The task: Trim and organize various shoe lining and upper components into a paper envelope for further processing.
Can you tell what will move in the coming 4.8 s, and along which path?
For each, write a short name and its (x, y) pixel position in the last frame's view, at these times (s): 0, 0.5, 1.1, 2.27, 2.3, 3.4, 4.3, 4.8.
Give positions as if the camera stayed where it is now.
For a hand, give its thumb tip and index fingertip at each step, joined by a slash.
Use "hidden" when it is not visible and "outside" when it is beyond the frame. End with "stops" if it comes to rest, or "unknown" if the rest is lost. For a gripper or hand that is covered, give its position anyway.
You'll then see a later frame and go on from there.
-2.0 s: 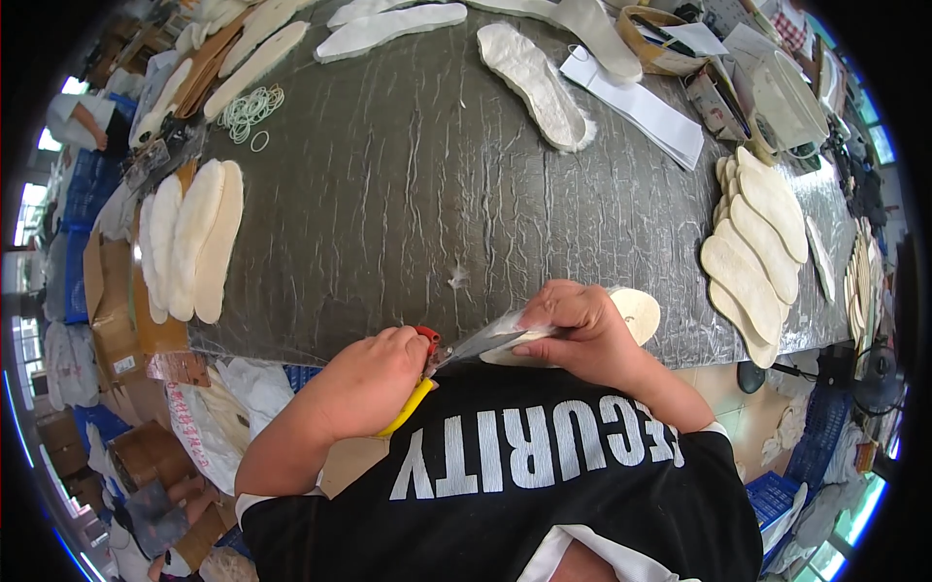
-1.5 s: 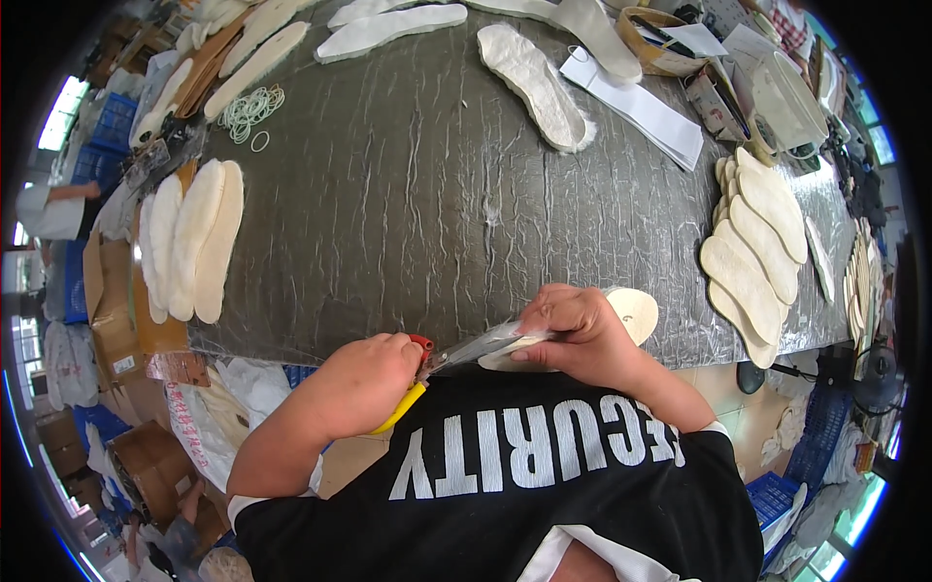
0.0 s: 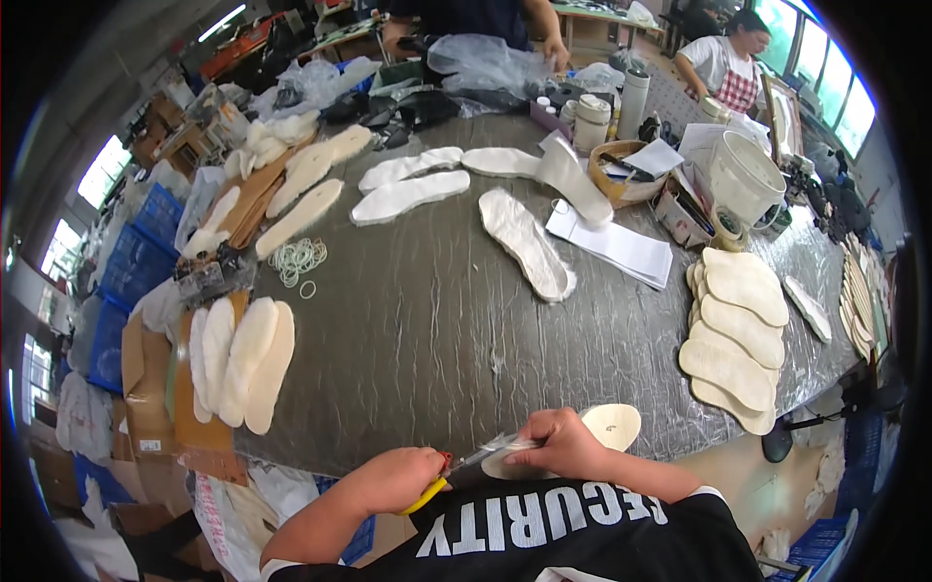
red and yellow scissors: (446, 473) (452, 398) (457, 390) (345, 382) stops
cream fur-backed insole: (565, 444) (563, 431) (575, 425) (586, 423) (585, 422) (581, 426) (563, 416) (567, 416)
left hand: (445, 490)/(434, 476) (488, 426)/(482, 411) (491, 411)/(484, 401) (353, 402)/(334, 402) (353, 403)/(334, 403) (515, 416)/(512, 403) (506, 383)/(505, 379) (504, 386)/(500, 382)
right hand: (511, 462)/(515, 449) (507, 435)/(510, 419) (504, 430)/(504, 414) (525, 403)/(537, 390) (525, 403)/(537, 390) (525, 418)/(530, 404) (527, 400)/(540, 390) (532, 407)/(550, 398)

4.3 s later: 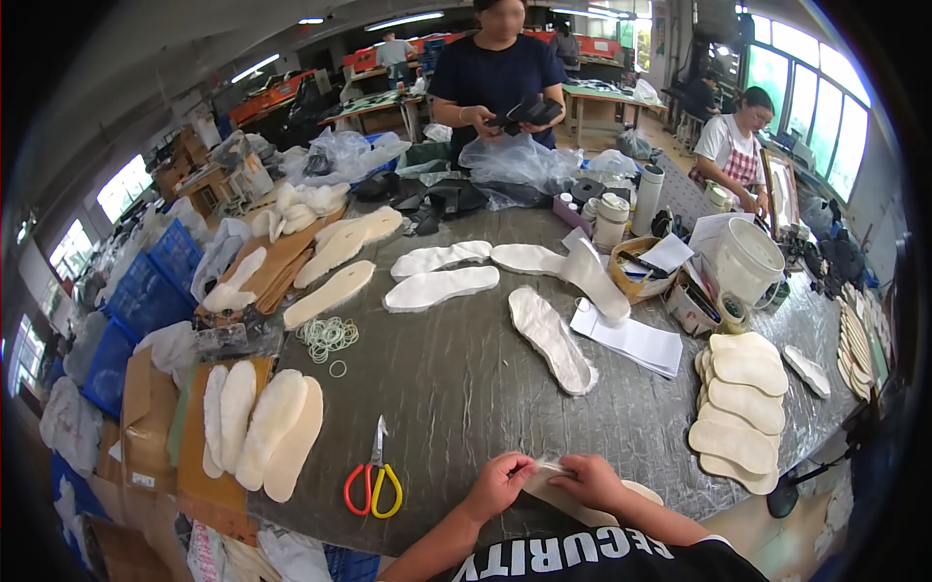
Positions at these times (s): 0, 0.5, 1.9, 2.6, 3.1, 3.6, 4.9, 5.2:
cream fur-backed insole: (585, 498) (588, 498) (579, 480) (570, 485) (570, 484) (578, 466) (629, 444) (633, 444)
black shoe upper piece: hidden hidden hidden hidden hidden hidden (434, 318) (452, 343)
left hand: (534, 470)/(533, 467) (532, 473)/(528, 470) (527, 448)/(522, 447) (490, 426)/(486, 417) unknown
right hand: (551, 485)/(563, 476) (556, 491)/(572, 482) (587, 485)/(600, 477) (582, 481)/(580, 459) (556, 463)/(549, 450) (568, 468)/(567, 450) (599, 471)/(592, 433) (568, 464)/(557, 430)

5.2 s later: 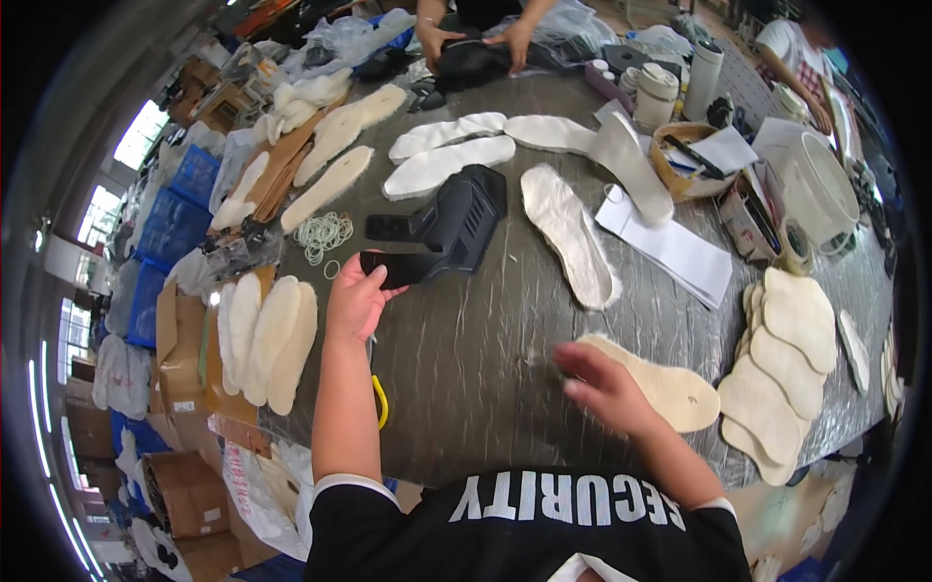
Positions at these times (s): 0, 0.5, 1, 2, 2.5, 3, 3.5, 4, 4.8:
black shoe upper piece: (444, 233) (493, 349) (494, 353) (489, 355) (487, 353) (490, 356) (485, 339) (485, 360) (475, 373)
black shoe upper piece: (479, 205) (466, 208) (466, 208) (466, 208) (466, 208) (466, 208) (466, 208) (466, 208) (455, 207)
left hand: (382, 269)/(384, 257) (412, 362)/(428, 345) (411, 374)/(434, 335) (398, 363)/(415, 368) (400, 364)/(412, 375) (398, 357)/(405, 355) (404, 358)/(405, 341) (390, 283)/(395, 283) (424, 238)/(411, 229)
right hand: (565, 397)/(560, 350) (544, 327)/(527, 309) (560, 334)/(542, 312) (543, 365)/(559, 374) (544, 365)/(562, 375) (544, 354)/(542, 346) (554, 332)/(536, 325) (542, 346)/(529, 334) (512, 378)/(522, 331)

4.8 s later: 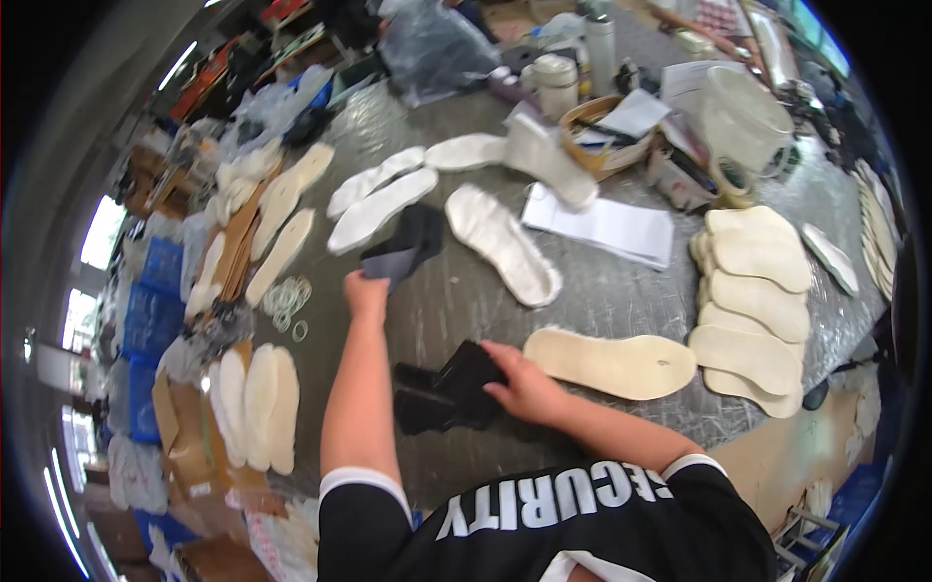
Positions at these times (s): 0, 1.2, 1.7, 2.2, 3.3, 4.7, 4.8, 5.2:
black shoe upper piece: (405, 244) (466, 389) (466, 389) (466, 389) (466, 389) (472, 391) (470, 395) (456, 403)
left hand: (386, 279)/(373, 273) (420, 453)/(405, 444) (410, 454)/(401, 448) (417, 455)/(412, 449) (463, 475)/(459, 458) (379, 542)/(383, 542) (377, 544)/(382, 545) (362, 560)/(367, 561)

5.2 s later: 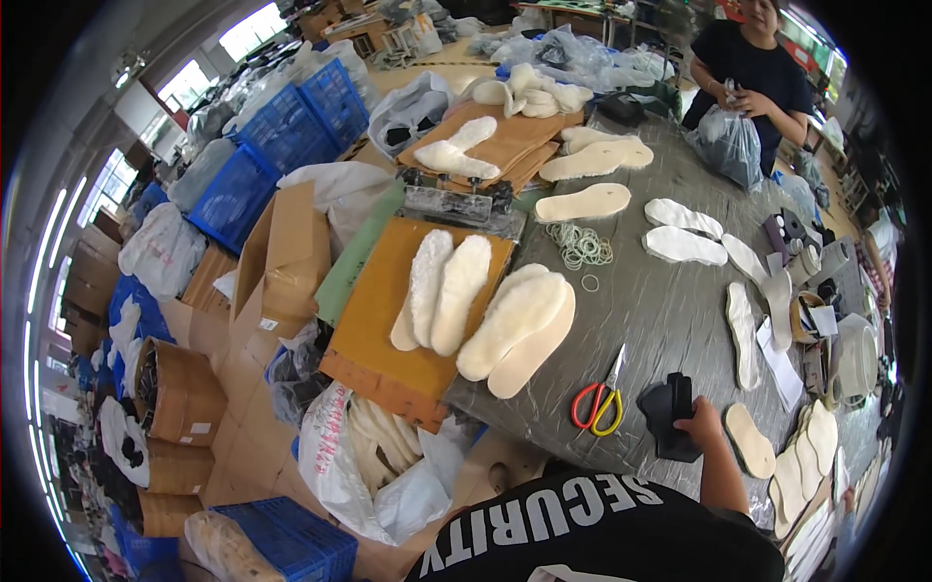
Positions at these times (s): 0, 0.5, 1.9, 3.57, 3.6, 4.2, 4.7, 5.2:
V-shaped white fur lining: (453, 153) (453, 153) (453, 153) (451, 170) (453, 169) (500, 128) (663, 294) (640, 322)
brown paper envelope: (498, 143) (498, 143) (514, 129) (523, 130) (523, 130) (523, 130) (523, 130) (504, 138)
left hand: (455, 510)/(454, 511) (392, 396)/(391, 396) (484, 150)/(492, 144) (444, 171)/(440, 168) (445, 171)/(441, 169) (507, 114)/(498, 110) (667, 267)/(661, 259) (499, 190)/(493, 186)
right hand: (676, 428)/(695, 414) (687, 411)/(699, 396) (665, 341)/(675, 326) (672, 343)/(679, 329) (672, 343)/(679, 329) (668, 338)/(676, 325) (726, 342)/(708, 330) (713, 354)/(712, 346)

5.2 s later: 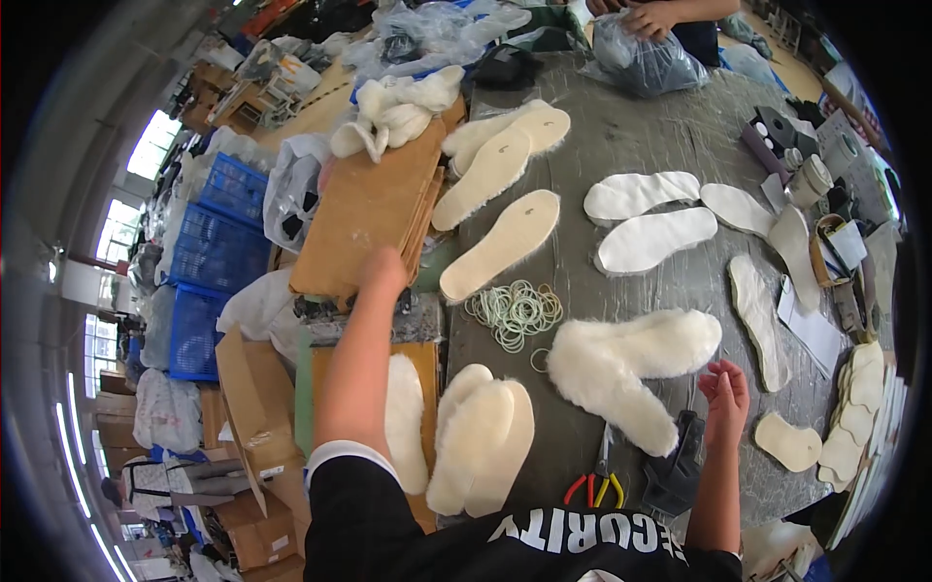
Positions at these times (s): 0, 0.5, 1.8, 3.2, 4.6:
brown paper envelope: (368, 207) (359, 182) (341, 160) (286, 162) (332, 131)
brown envelope with button clasp: hidden (365, 243) (365, 243) (356, 166) (363, 135)
brown envelope with handwriting: hidden hidden hidden (360, 249) (345, 195)
left hand: (396, 269)/(390, 264) (301, 181)/(302, 178) (312, 224)/(315, 216) (325, 243)/(318, 237) (295, 189)/(291, 188)
right hand: (723, 377)/(720, 362) (555, 423)/(552, 406) (393, 128)/(389, 124) (393, 124)/(405, 119) (409, 122)/(417, 124)

